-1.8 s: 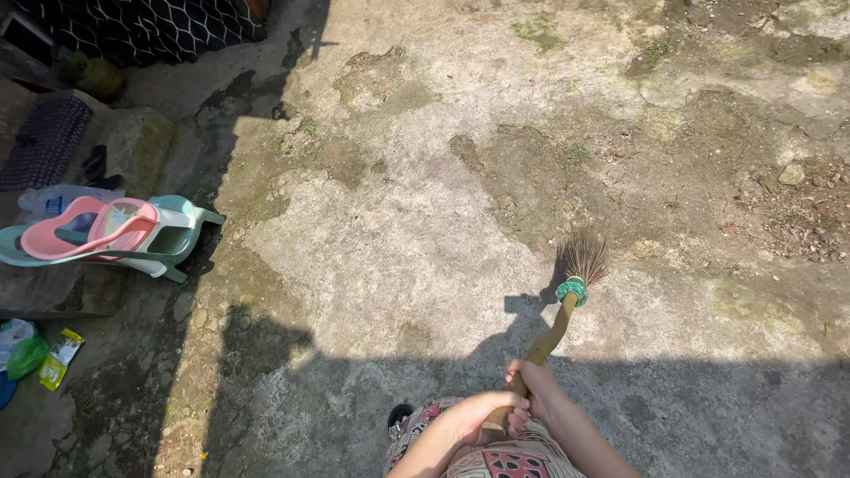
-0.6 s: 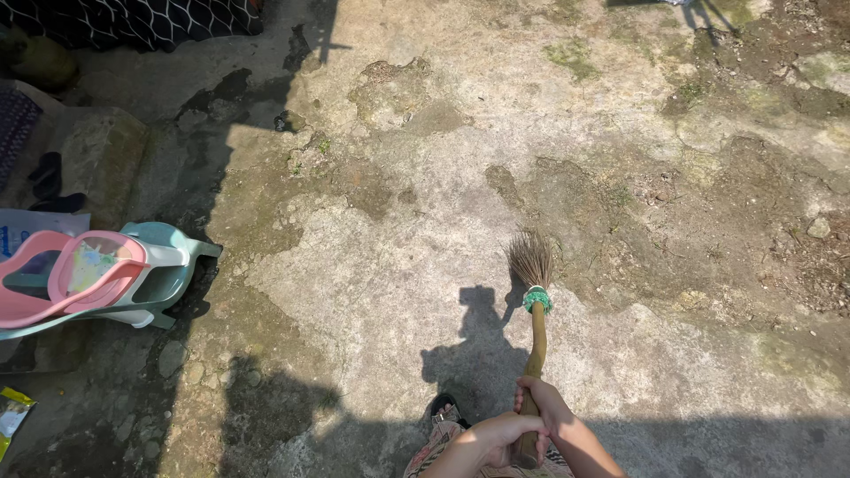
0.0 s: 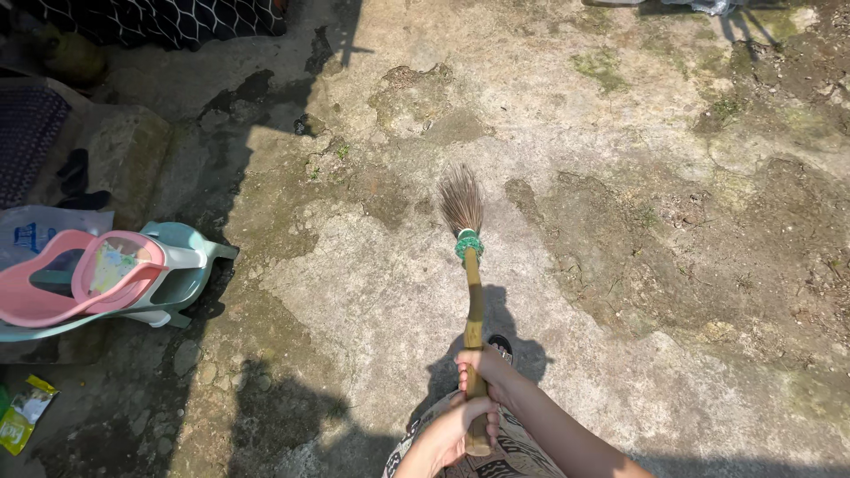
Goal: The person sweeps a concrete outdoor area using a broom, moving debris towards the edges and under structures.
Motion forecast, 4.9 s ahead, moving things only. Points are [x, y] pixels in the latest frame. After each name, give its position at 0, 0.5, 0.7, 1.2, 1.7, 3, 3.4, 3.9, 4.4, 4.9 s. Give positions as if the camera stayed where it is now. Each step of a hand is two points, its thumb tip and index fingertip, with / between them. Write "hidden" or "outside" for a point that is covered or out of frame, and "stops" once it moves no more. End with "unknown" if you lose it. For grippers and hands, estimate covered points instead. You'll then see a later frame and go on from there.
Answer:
stick broom with wooden handle and green collar: [475, 297] [498, 253] [571, 237] [495, 166] [469, 164] [510, 79] [548, 6] outside outside outside
left hand: [494, 404]/[493, 404] [540, 319]/[542, 325] [572, 302]/[571, 306] [513, 237]/[512, 241] [486, 201]/[488, 205] [527, 99]/[528, 103] [514, 35]/[512, 39] outside outside outside
right hand: [456, 357]/[461, 356] [496, 301]/[503, 305] [540, 284]/[545, 287] [475, 224]/[481, 224] [463, 204]/[468, 205] [501, 121]/[506, 121] [509, 56]/[510, 58] [407, 19]/[412, 19] [486, 34]/[486, 34] outside

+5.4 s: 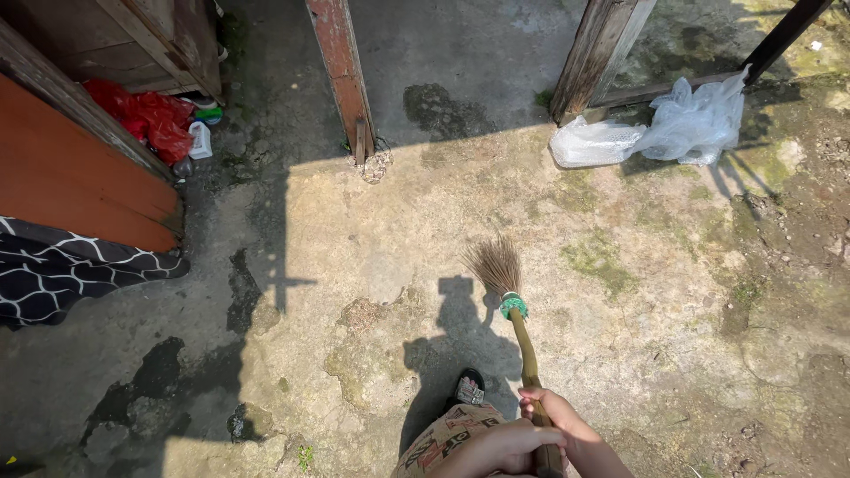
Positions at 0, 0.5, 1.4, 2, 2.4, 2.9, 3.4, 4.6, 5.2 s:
stick broom with wooden handle and green collar: [526, 348] [515, 289] [478, 184] [355, 148] [456, 167] [578, 155] [484, 100] outside [684, 126]
left hand: [558, 434]/[558, 438] [521, 364]/[522, 368] [448, 231]/[446, 236] [387, 194]/[390, 198] [493, 220]/[494, 225] [532, 178]/[526, 182] [514, 137]/[512, 149] [666, 8]/[660, 38] [771, 141]/[770, 157]
right hand: [518, 388]/[522, 391] [489, 329]/[495, 333] [449, 227]/[450, 230] [360, 193]/[369, 195] [476, 203]/[471, 207] [529, 187]/[530, 190] [475, 135]/[481, 140] [626, 17]/[632, 23] [730, 145]/[702, 153]

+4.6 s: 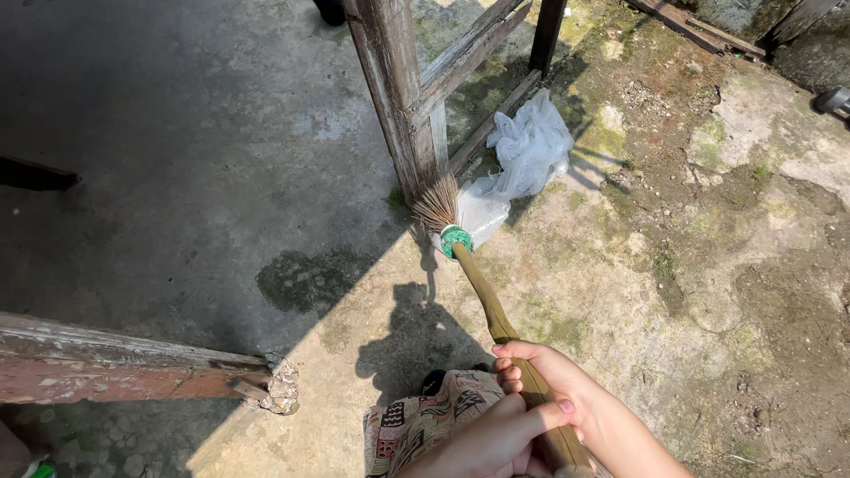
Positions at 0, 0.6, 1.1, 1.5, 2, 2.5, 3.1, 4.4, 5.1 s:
stick broom with wooden handle and green collar: [491, 305] [593, 326] [744, 274] [701, 279] [652, 246] [708, 123] [738, 176] [699, 167] outside
crumpled translucent white plastic wrap: [513, 166] [513, 166] [513, 166] [513, 166] [513, 166] [570, 85] [605, 88] stops
left hand: [563, 409]/[570, 416] [690, 331]/[699, 346] [839, 337]/[835, 351] [842, 318]/[829, 336] [740, 268]/[725, 276] [760, 162]/[745, 170] [815, 200]/[810, 215] [792, 205]/[772, 218] outside
right hand: [498, 348]/[511, 360] [647, 326]/[623, 334] [755, 299]/[763, 310] [743, 295]/[763, 298] [705, 266]/[685, 263] [694, 159]/[705, 162] [723, 202]/[733, 208] [704, 200]/[712, 202] [822, 224]/[830, 229]

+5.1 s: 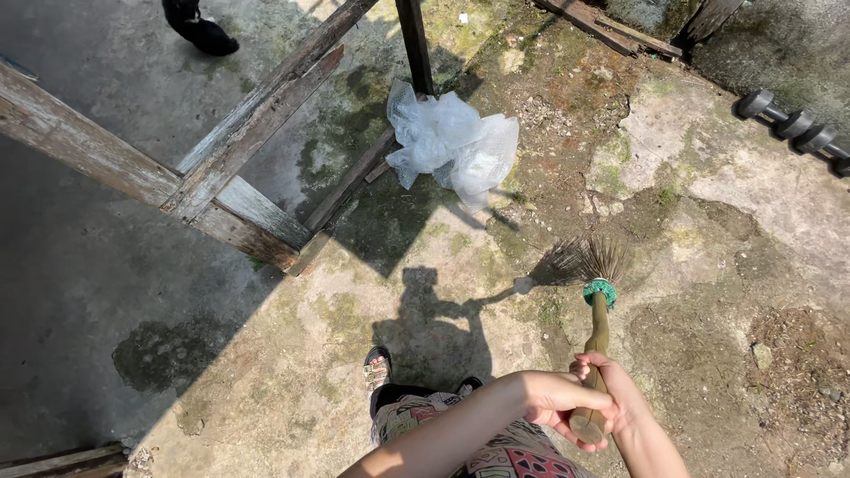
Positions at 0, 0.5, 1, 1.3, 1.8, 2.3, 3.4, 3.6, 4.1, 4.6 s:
stick broom with wooden handle and green collar: [599, 332] [513, 210] [376, 204] [344, 192] [416, 193] [377, 278] [486, 202] [472, 184] [530, 106] [520, 11]
crumpled translucent white plastic wrap: [452, 143] [452, 143] [369, 118] [344, 107] [353, 132] stops
left hand: [613, 408]/[609, 420] [523, 273]/[524, 277] [408, 296]/[412, 288] [398, 292]/[405, 284] [421, 310]/[435, 317] [410, 317]/[399, 319] [514, 218]/[507, 218] [494, 202]/[490, 200] [550, 125]/[543, 133] [536, 46]/[538, 41]
right hand: [575, 351]/[580, 359] [501, 248]/[504, 253] [375, 256]/[385, 253] [354, 248]/[363, 243] [410, 252]/[419, 253] [430, 291]/[426, 301] [526, 191]/[521, 209] [543, 115]/[535, 142] [618, 56]/[591, 91] outside/[576, 1]

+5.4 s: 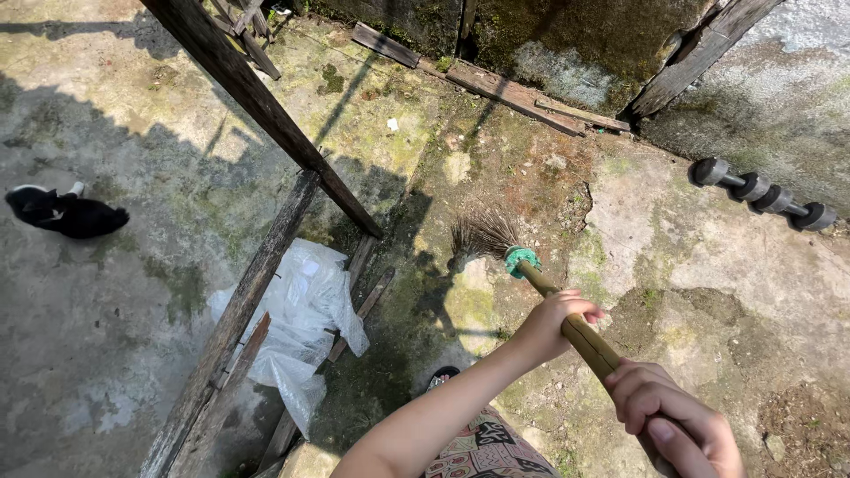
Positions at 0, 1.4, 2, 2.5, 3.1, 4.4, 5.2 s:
stick broom with wooden handle and green collar: [564, 319] [497, 248] [638, 226] [445, 107] [601, 166] [565, 98] [613, 141]
left hand: [584, 326]/[594, 318] [498, 255]/[499, 254] [649, 243]/[624, 228] [453, 140]/[443, 138] [614, 187]/[594, 183] [576, 116]/[548, 111] [614, 180]/[605, 175]
right hand: [649, 420]/[623, 400] [541, 281]/[551, 285] [679, 288]/[675, 290] [489, 129]/[490, 134] [607, 217]/[597, 218] [584, 146]/[578, 153] [607, 142]/[601, 150]

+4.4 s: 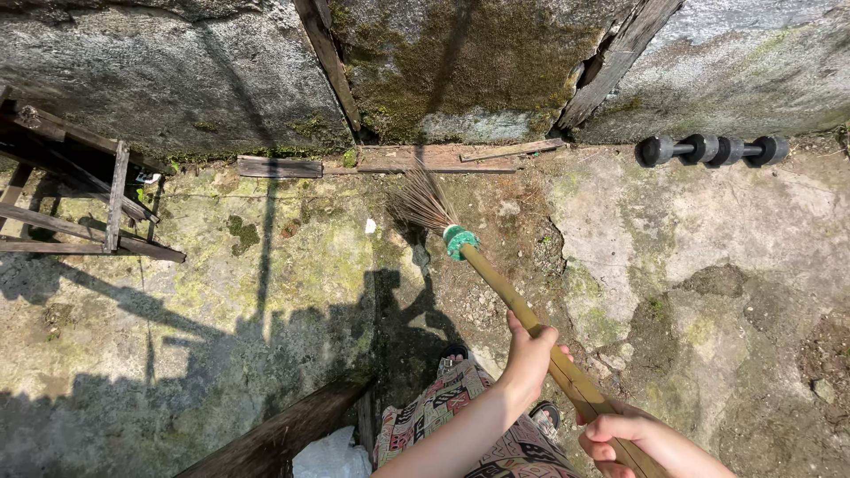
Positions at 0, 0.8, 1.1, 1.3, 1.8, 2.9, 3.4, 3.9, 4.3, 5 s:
stick broom with wooden handle and green collar: [527, 316] [587, 286] [584, 304] [469, 294] [526, 326] [553, 368] [648, 375] [527, 339] [652, 371] [527, 265]
left hand: [549, 333]/[508, 307] [603, 313]/[586, 292] [612, 332]/[570, 303] [503, 310]/[462, 295] [551, 340]/[543, 337] [579, 386]/[576, 387] [681, 415]/[632, 366] [549, 355]/[536, 345] [665, 396]/[654, 376] [543, 276]/[529, 273]
right hand: [589, 426]/[583, 422] [595, 344]/[591, 347] [635, 415]/[620, 411] [548, 377]/[543, 380] [572, 378]/[578, 389] [610, 432]/[618, 441] outside [581, 407]/[587, 413] [642, 444]/[650, 455] [600, 314]/[604, 318]

